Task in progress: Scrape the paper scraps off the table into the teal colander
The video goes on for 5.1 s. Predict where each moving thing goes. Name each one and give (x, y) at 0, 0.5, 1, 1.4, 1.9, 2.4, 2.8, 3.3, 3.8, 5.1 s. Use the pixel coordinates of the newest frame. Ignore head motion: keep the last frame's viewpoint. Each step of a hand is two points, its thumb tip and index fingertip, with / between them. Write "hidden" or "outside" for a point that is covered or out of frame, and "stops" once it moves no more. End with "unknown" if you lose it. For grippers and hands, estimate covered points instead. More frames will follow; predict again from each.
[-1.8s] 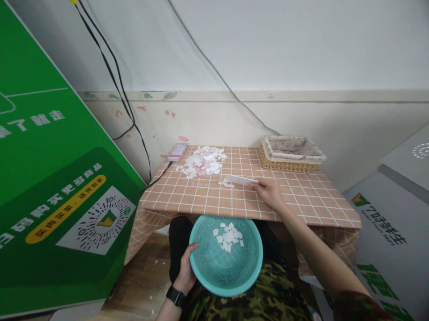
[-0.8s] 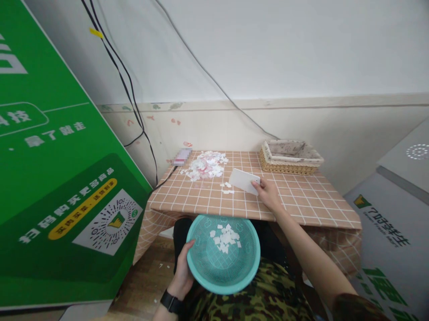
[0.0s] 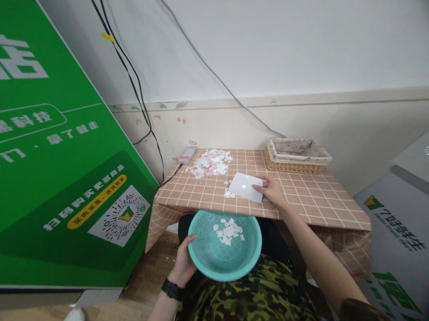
teal colander: (225, 243) (224, 244) (223, 244) (221, 246) (218, 243) (217, 244) (220, 245) (224, 245) (217, 243) (215, 245)
white plastic scraper: (246, 186) (243, 194) (241, 198) (242, 176) (235, 184) (233, 185) (226, 167) (204, 175) (193, 190) (236, 163)
left hand: (197, 236)/(204, 232) (196, 235)/(202, 232) (195, 236)/(200, 233) (194, 239)/(199, 236) (191, 238)/(197, 232) (190, 238)/(193, 235) (192, 238)/(197, 236) (197, 238)/(203, 237) (192, 240)/(198, 237) (190, 240)/(197, 236)
right hand: (254, 186)/(256, 179) (251, 193)/(252, 185) (250, 193)/(247, 184) (251, 173)/(251, 167) (244, 182)/(242, 174) (243, 182)/(241, 177) (235, 164)/(236, 163) (213, 173)/(217, 175) (210, 188)/(207, 188) (242, 162)/(243, 162)

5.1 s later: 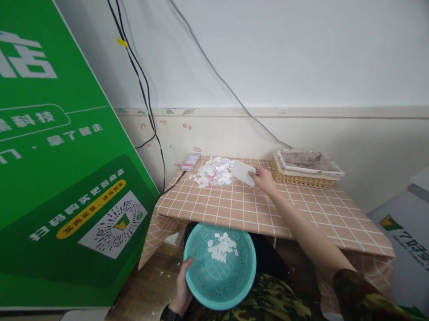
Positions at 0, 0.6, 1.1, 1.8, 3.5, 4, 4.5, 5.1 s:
teal colander: (220, 265) (220, 265) (220, 263) (228, 268) (229, 257) (229, 257) (229, 257) (231, 260)
white plastic scraper: (243, 173) (236, 171) (241, 177) (245, 178) (241, 181) (241, 182) (243, 180) (240, 186)
left hand: (192, 258)/(199, 254) (194, 256)/(200, 252) (193, 256)/(199, 254) (201, 261)/(205, 255) unknown
right hand: (250, 173)/(251, 173) (244, 172)/(243, 171) (249, 174)/(248, 174) (252, 175)/(251, 175) (248, 177)/(249, 177) (248, 178)/(247, 177) (249, 177)/(250, 177) (249, 182)/(246, 180)

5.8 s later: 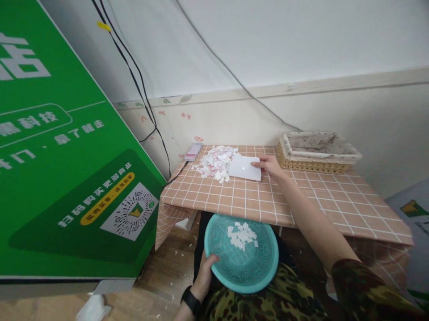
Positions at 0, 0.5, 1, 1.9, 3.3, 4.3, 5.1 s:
white plastic scraper: (245, 168) (246, 171) (248, 169) (236, 176) (247, 172) (239, 174) (240, 175)
right hand: (252, 164)/(252, 163) (252, 167)/(252, 166) (255, 165)/(255, 164) (244, 172)/(243, 172) (256, 174)/(255, 175) (248, 173)/(251, 176) (248, 174)/(252, 177)

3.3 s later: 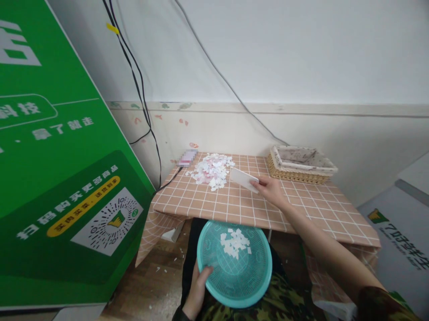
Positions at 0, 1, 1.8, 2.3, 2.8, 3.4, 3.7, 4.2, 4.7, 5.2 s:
white plastic scraper: (244, 179) (237, 181) (237, 182) (238, 181) (238, 180) (236, 182) (235, 182) (233, 182) (229, 185) (220, 185)
right hand: (253, 181)/(251, 182) (245, 180)/(247, 183) (246, 181)/(248, 184) (246, 179)/(245, 180) (244, 177)/(244, 177) (243, 180)/(244, 180) (242, 180)/(243, 179) (241, 180)/(241, 180) (237, 183)/(235, 181) (228, 184)/(226, 186)

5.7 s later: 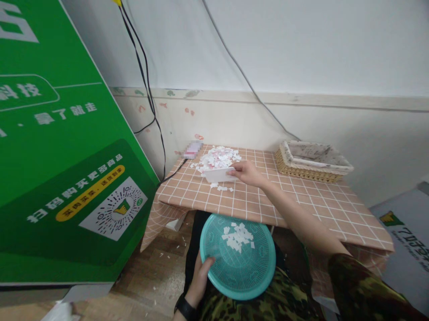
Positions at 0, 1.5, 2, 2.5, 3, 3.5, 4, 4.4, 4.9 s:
teal colander: (238, 255) (237, 255) (238, 255) (237, 254) (224, 252) (219, 250) (214, 247) stops
white plastic scraper: (220, 175) (243, 190) (247, 186) (240, 186) (241, 195) (243, 196) (237, 191) (237, 184) (232, 180)
left hand: (212, 256)/(214, 242) (211, 255)/(212, 241) (211, 256)/(211, 240) (212, 254)/(214, 243) (196, 247)/(201, 245) (191, 244)/(195, 241) (188, 241)/(192, 238) (187, 240)/(191, 237) (186, 240)/(189, 239)
right hand: (229, 172)/(235, 177) (254, 192)/(250, 190) (258, 185)/(258, 189) (251, 188)/(247, 189) (253, 196)/(251, 198) (254, 196)/(253, 197) (247, 191)/(245, 191) (246, 184)/(244, 184) (240, 177)/(240, 177)

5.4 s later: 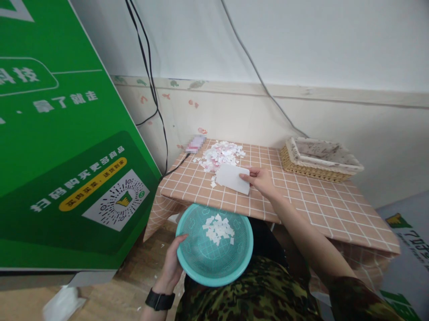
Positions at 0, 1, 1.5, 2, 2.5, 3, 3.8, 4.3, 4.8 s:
teal colander: (214, 243) (213, 242) (210, 239) (210, 239) (213, 243) (235, 252) (234, 249) stops
white plastic scraper: (233, 178) (224, 180) (227, 189) (221, 189) (252, 170) (248, 166) (247, 165) (246, 169) (239, 171)
left hand: (187, 235)/(191, 233) (186, 235)/(190, 233) (183, 232)/(187, 229) (182, 231)/(187, 228) (188, 234)/(191, 231) (208, 236)/(212, 237) stops
right hand: (242, 175)/(240, 174) (234, 178)/(235, 181) (238, 187)/(239, 191) (231, 186)/(230, 189) (261, 166)/(260, 166) (257, 161)/(255, 161) (256, 162)/(254, 162) (253, 165)/(252, 165) (248, 169)/(247, 169)

